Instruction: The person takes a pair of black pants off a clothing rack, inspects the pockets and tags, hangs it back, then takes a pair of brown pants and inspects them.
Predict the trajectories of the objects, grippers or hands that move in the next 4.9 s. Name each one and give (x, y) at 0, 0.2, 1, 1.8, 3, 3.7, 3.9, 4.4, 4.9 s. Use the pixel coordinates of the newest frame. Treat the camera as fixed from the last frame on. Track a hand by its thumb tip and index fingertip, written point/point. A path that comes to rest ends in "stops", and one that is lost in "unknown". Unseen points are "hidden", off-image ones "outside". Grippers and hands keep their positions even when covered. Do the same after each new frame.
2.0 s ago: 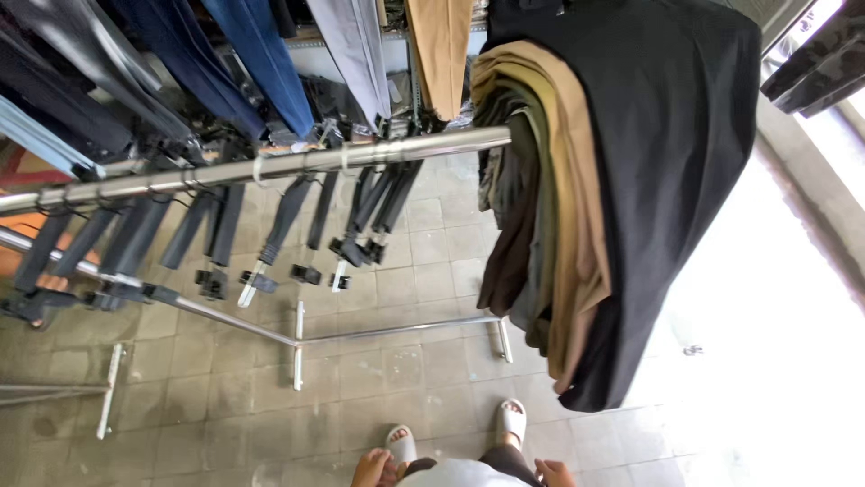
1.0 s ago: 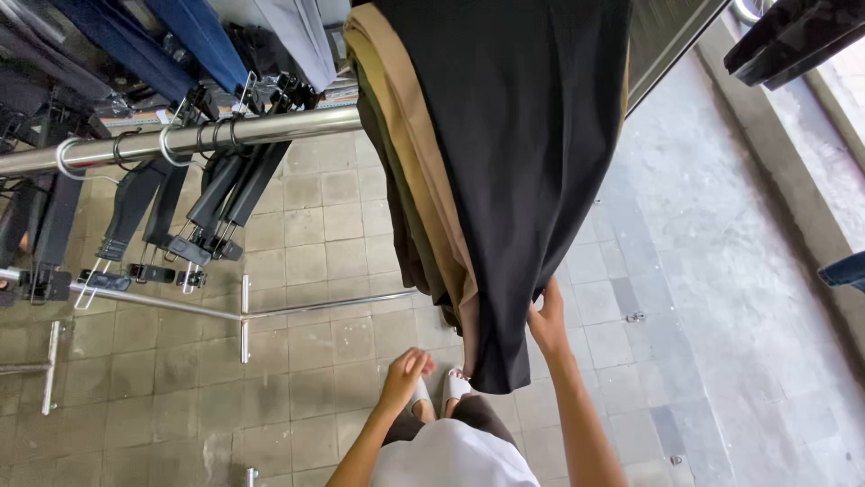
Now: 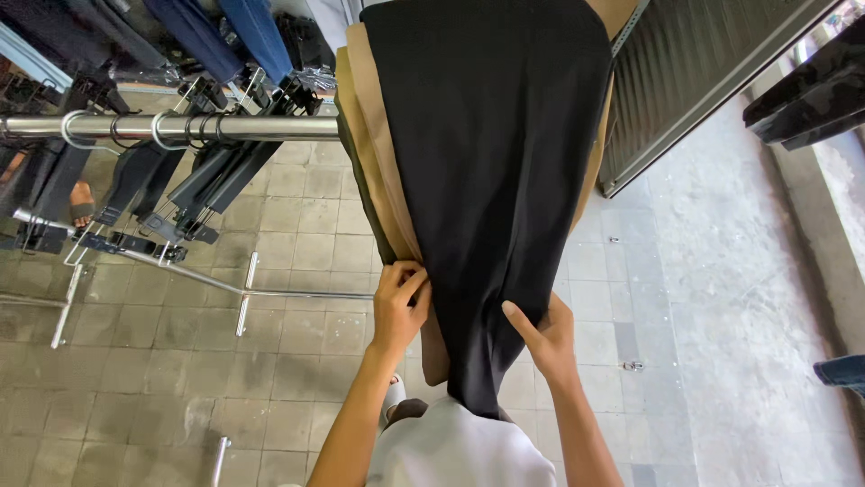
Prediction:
black pants: (489, 189) (490, 184) (482, 178) (478, 185) (477, 178) (479, 178) (473, 178) (478, 195) (476, 207)
left hand: (429, 281)/(434, 279) (421, 289)/(435, 274) (395, 208)/(435, 195) (375, 197)/(412, 174) (386, 201)/(418, 196) (424, 203)/(425, 230) (420, 215)/(424, 221) (419, 219)/(423, 206) (412, 234)/(420, 212)
right hand: (511, 315)/(518, 316) (529, 315)/(521, 287) (514, 262)/(509, 229) (502, 317)/(502, 289) (519, 257)/(528, 212) (531, 220)/(560, 215) (521, 240)/(531, 222) (527, 284)/(528, 264) (532, 286)/(541, 267)

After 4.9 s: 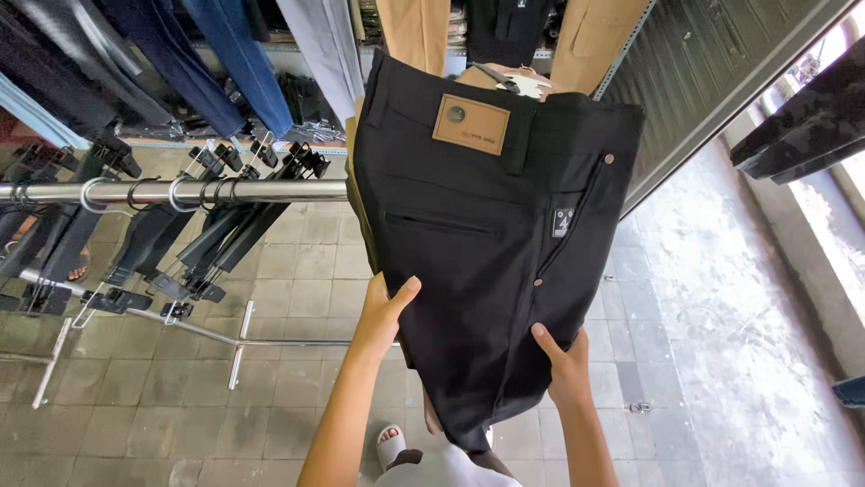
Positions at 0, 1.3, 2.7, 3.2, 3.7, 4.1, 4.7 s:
black pants: (480, 257) (477, 312) (373, 389) (319, 413) (200, 420) (102, 441) (45, 428)
left hand: (419, 284)/(425, 262) (414, 331)/(401, 308) (296, 419)/(286, 384) (226, 432)/(230, 412) (75, 425)/(92, 424) outside outside
right hand: (536, 331)/(544, 312) (551, 339)/(558, 311) (456, 389)/(457, 358) (396, 397)/(400, 361) (294, 409)/(309, 384) (198, 432)/(216, 403) (52, 445)/(77, 427)

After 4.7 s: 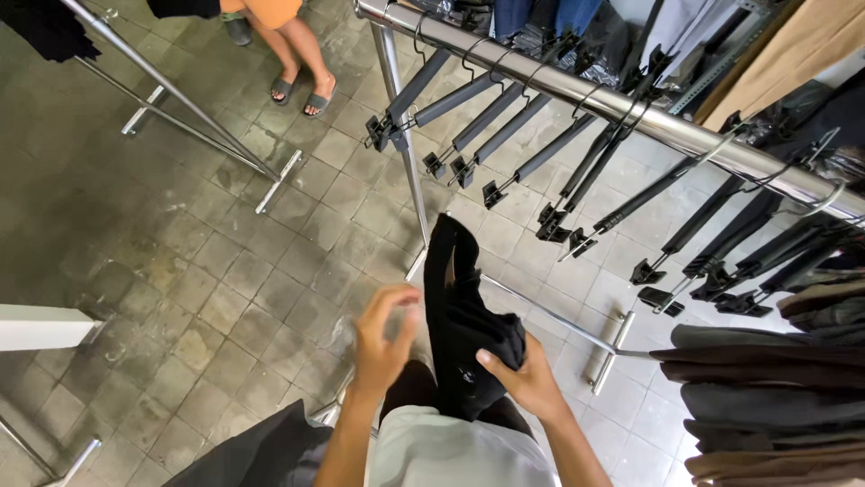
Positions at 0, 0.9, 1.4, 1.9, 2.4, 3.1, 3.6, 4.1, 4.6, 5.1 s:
black pants: (466, 331) (388, 265) (407, 263) (426, 274) (433, 281) (424, 281) (416, 288) (398, 243) (370, 239) (396, 252)
left hand: (416, 316)/(421, 301) (366, 280)/(383, 217) (358, 245)/(378, 232) (407, 252)/(398, 229) (419, 272)/(412, 264) (407, 278)/(403, 259) (408, 255)/(405, 256) (410, 239)/(386, 257) (391, 243)/(382, 253) (392, 245)/(374, 252)
right hand: (482, 356)/(487, 343) (419, 283)/(431, 269) (458, 286)/(465, 280) (463, 293)/(455, 288) (480, 292)/(471, 279) (477, 264)/(458, 259) (459, 244)/(455, 247) (384, 287)/(387, 294) (388, 288)/(403, 280) (416, 280)/(413, 281)

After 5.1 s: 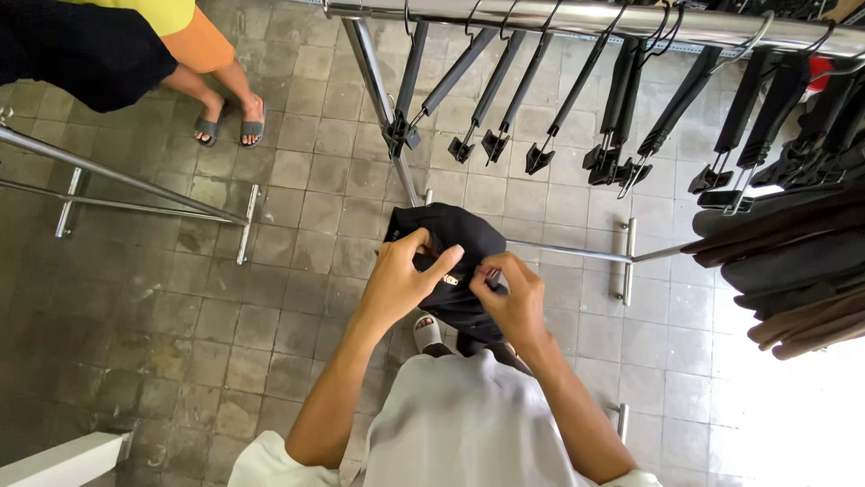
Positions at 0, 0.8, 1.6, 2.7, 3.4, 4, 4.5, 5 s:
black pants: (457, 257) (424, 248) (416, 245) (446, 297) (465, 294) (484, 283) (497, 279) (495, 284)
left hand: (460, 253)/(439, 266) (465, 259)/(451, 268) (450, 249)/(441, 257) (436, 324)/(429, 318) (448, 265)/(435, 244) (457, 265)/(442, 259) (423, 257)/(433, 226) (484, 278)/(468, 275)
right hand: (481, 276)/(482, 279) (469, 285)/(468, 291) (468, 279)/(471, 287) (469, 309)/(475, 302) (437, 374)/(462, 368) (486, 330)/(498, 324) (488, 304)/(514, 347) (502, 285)/(523, 332)

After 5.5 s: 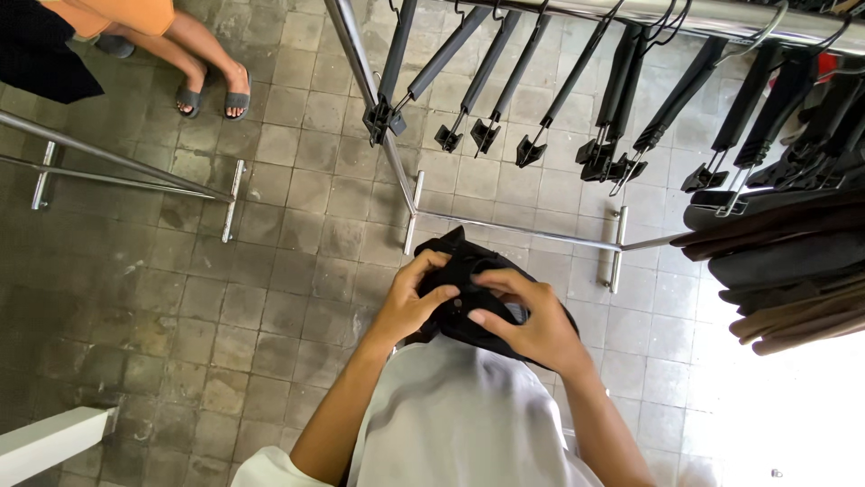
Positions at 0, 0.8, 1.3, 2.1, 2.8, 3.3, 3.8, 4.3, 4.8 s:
black pants: (480, 295) (487, 255) (480, 282) (473, 267) (437, 254) (369, 250) (347, 242) (361, 252) (379, 249)
black clip hanger: (399, 43) (399, 43) (399, 43) (399, 43) (399, 43) (399, 43) (408, 36) (395, 66) (435, 155)
left hand: (462, 295)/(450, 278) (339, 264)/(354, 244) (352, 259)/(357, 247) (347, 244)/(362, 241) (317, 248)/(330, 239) (301, 228)/(313, 226) (279, 211)/(292, 212) (298, 212)/(308, 212) (303, 213)/(312, 206)
right hand: (475, 322)/(477, 282) (595, 283)/(600, 269) (596, 287)/(638, 290) (582, 286)/(605, 290) (530, 265)/(537, 242) (392, 106)/(407, 100) (399, 79)/(422, 100) (384, 116)/(404, 139) (443, 221)/(466, 246)

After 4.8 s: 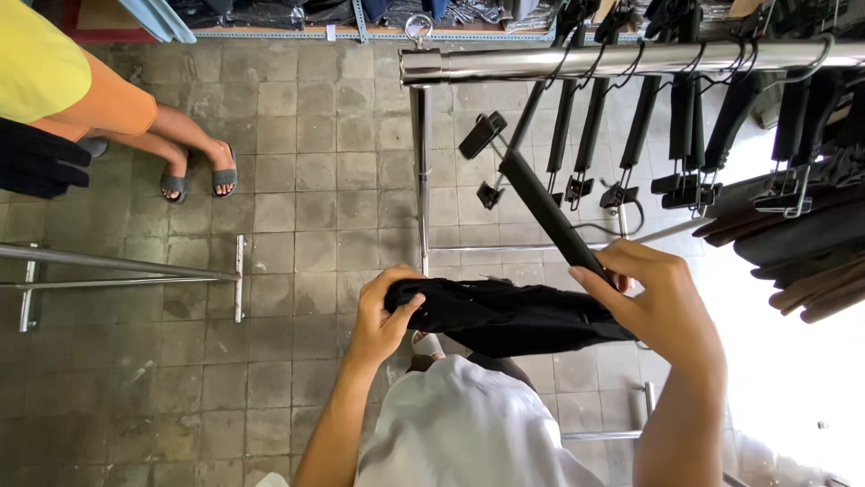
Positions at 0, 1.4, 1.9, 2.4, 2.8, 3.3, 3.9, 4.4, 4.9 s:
black pants: (507, 317) (577, 329) (585, 326) (583, 336) (569, 317) (571, 320) (553, 313) (562, 327) (566, 329)
black clip hanger: (554, 219) (559, 268) (583, 287) (604, 290) (658, 280) (650, 281) (645, 283) (636, 290) (627, 291)
left hand: (423, 297)/(423, 287) (461, 302)/(458, 292) (500, 303)/(497, 288) (527, 305)/(525, 299) (521, 299)/(525, 292) (527, 294)/(508, 292) (521, 299)/(504, 293) (508, 295)/(483, 303) (517, 289)/(492, 292)
right hand: (580, 280)/(609, 300) (648, 283)/(628, 268) (699, 305)/(700, 314) (541, 287)/(514, 262) (577, 289)/(572, 254) (574, 292)/(572, 268) (563, 294)/(559, 273) (553, 293)/(547, 275) (537, 315)/(543, 264)

